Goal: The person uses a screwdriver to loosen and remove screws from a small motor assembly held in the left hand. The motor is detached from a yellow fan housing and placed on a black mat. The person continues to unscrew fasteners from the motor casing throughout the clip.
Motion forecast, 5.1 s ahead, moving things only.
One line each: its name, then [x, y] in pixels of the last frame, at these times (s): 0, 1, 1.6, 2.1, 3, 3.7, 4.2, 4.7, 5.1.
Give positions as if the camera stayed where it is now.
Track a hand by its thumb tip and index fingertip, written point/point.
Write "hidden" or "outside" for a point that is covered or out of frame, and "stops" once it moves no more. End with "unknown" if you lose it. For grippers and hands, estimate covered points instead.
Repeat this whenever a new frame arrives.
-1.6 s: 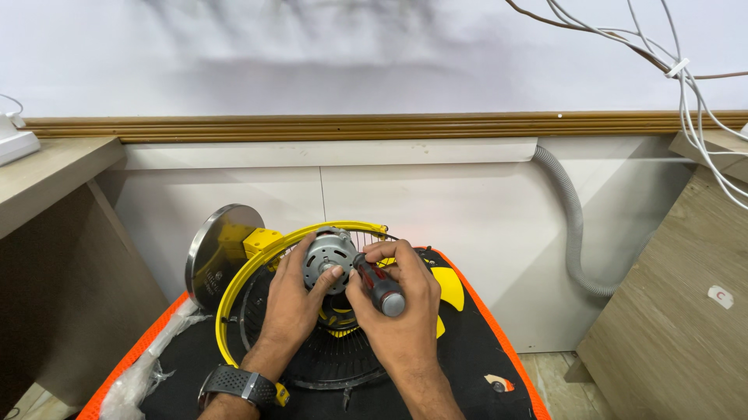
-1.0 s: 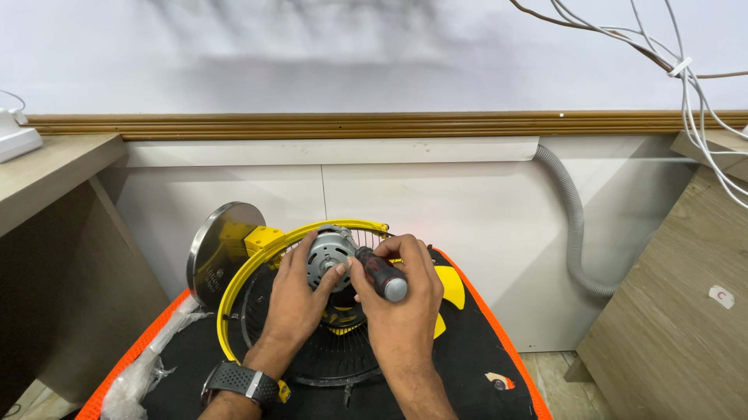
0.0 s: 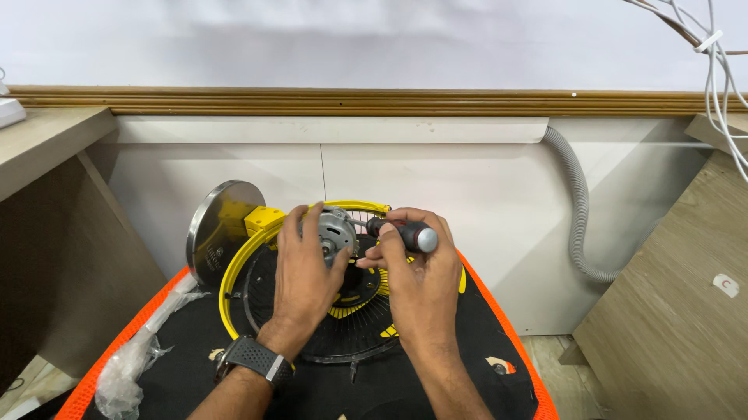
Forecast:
red and black screwdriver: [401, 233] [391, 249] [389, 251] [387, 245] [383, 239] [414, 225] [417, 228] [417, 228] [414, 217]
left hand: [345, 250]/[315, 205] [345, 258]/[308, 218] stops
right hand: [385, 224]/[388, 217] [399, 257]/[407, 259] [385, 275]/[409, 245] [391, 257]/[405, 254] [392, 237]/[403, 246] [401, 213]/[424, 230] [393, 216]/[423, 230] [398, 211]/[428, 228] [403, 213]/[431, 199]

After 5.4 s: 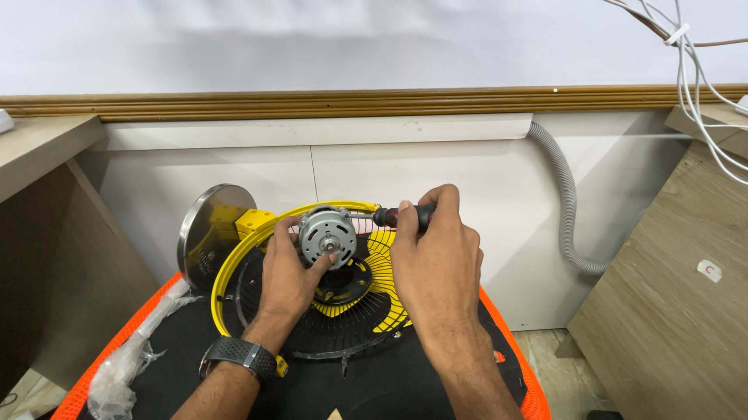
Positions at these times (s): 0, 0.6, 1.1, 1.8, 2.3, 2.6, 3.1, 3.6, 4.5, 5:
right hand: [406, 206]/[420, 211] [407, 204]/[425, 224] [409, 208]/[427, 226] [401, 195]/[429, 187] [414, 205]/[429, 230] [399, 196]/[427, 187] [405, 206]/[439, 202] [422, 205]/[436, 227] [412, 208]/[431, 227] [413, 204]/[433, 223]

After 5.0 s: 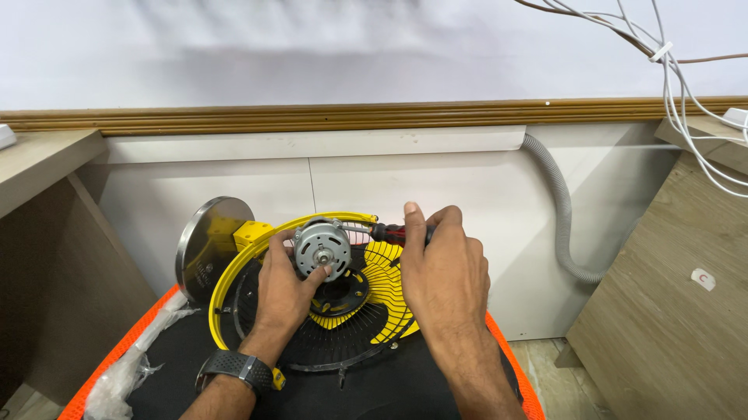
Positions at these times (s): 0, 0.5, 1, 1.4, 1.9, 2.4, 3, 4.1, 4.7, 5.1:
red and black screwdriver: [392, 233] [391, 232] [395, 227] [395, 227] [395, 226] [397, 219] [391, 228] [392, 227] [398, 224] [392, 228]
right hand: [411, 215]/[431, 233] [413, 221]/[428, 235] [405, 216]/[429, 201] [402, 218]/[432, 196] [395, 222]/[433, 190] [402, 210]/[424, 199] [405, 218]/[423, 217] [408, 222]/[428, 214] [396, 219]/[424, 214] [410, 220]/[423, 230]

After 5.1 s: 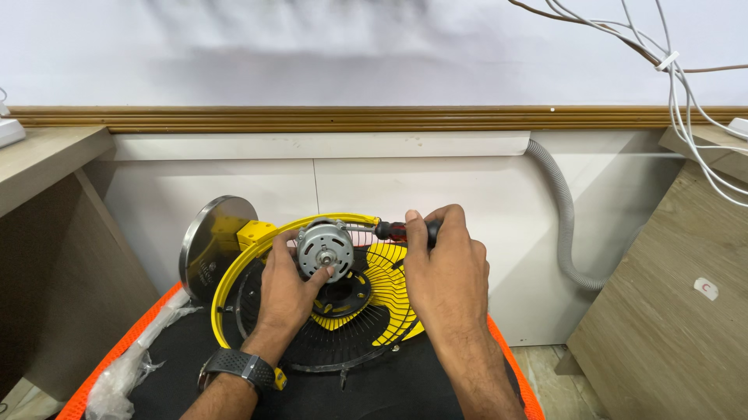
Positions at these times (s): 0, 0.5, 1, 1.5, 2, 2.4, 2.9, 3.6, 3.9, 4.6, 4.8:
red and black screwdriver: [396, 231] [397, 229] [400, 231] [397, 234] [400, 229] [401, 229] [398, 234] [385, 238] [390, 238] [411, 237] [412, 237]
left hand: [330, 270]/[294, 236] [330, 270]/[294, 235] [330, 269]/[294, 235] [331, 270]/[293, 235] [330, 270]/[294, 237] [330, 270]/[294, 236] [330, 270]/[293, 235] [306, 255]/[290, 239] [278, 243]/[278, 241] [331, 257]/[340, 260] [324, 251]/[323, 254]
right hand: [414, 224]/[427, 234] [411, 218]/[434, 211] [405, 228]/[428, 230] [412, 224]/[430, 231] [406, 229]/[436, 204] [404, 230]/[435, 202] [406, 227]/[431, 233] [399, 232]/[411, 244] [404, 233]/[419, 236] [433, 226]/[442, 234] [434, 228]/[443, 235]

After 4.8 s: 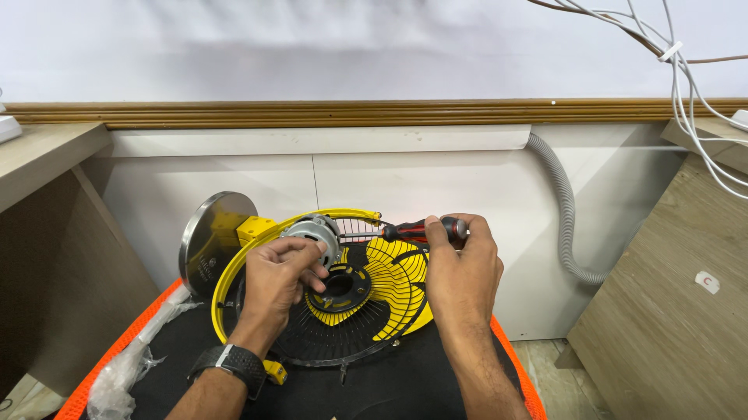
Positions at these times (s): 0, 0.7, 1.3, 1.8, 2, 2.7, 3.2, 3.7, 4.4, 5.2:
red and black screwdriver: [411, 232] [413, 242] [410, 243] [413, 241] [413, 242] [411, 246] [419, 245] [430, 227] [392, 221] [373, 231]
small silver fan motor: [313, 238] [313, 238] [313, 238] [313, 238] [313, 238] [308, 248] [311, 245] [314, 247] [324, 247] [328, 246]
left hand: [322, 247]/[322, 250] [271, 255]/[280, 268] [282, 263]/[295, 275] [279, 258]/[271, 246] [269, 267]/[268, 257] [285, 254]/[266, 245] [321, 261]/[279, 234] [323, 264]/[281, 235] [320, 266]/[296, 227] [323, 261]/[295, 237]
right hand: [433, 222]/[443, 230] [428, 226]/[439, 236] [429, 228]/[439, 237] [430, 227]/[441, 234] [430, 227]/[441, 235] [444, 225]/[442, 244] [447, 230]/[434, 240] [434, 214]/[441, 227] [381, 225]/[394, 210] [362, 237]/[373, 223]

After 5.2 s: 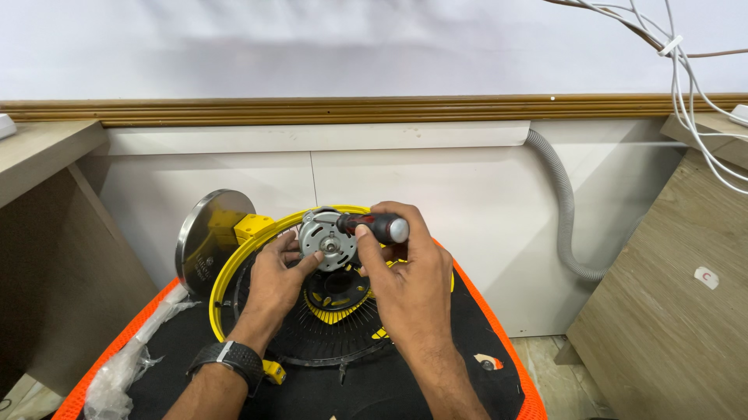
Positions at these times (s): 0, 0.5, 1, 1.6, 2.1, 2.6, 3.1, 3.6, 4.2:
red and black screwdriver: [370, 225] [408, 229] [417, 232] [437, 248] [433, 251] [432, 252] [424, 248] [416, 247] [404, 237]
small silver fan motor: [326, 240] [322, 242] [324, 241] [329, 236] [328, 235] [352, 236] [351, 228] [328, 220] [335, 222]
left hand: [321, 256]/[293, 232] [323, 263]/[294, 239] [324, 266]/[295, 239] [328, 256]/[299, 226] [326, 252]/[302, 225] [295, 218]/[307, 217] [344, 250]/[322, 242] [324, 251]/[301, 237] [349, 258]/[321, 212]
right hand: [359, 231]/[370, 217] [411, 225]/[414, 224] [425, 227]/[423, 228] [455, 242]/[449, 249] [453, 246]/[447, 254] [437, 244]/[435, 253] [418, 249]/[427, 248] [416, 250]/[420, 249] [402, 232]/[408, 244]

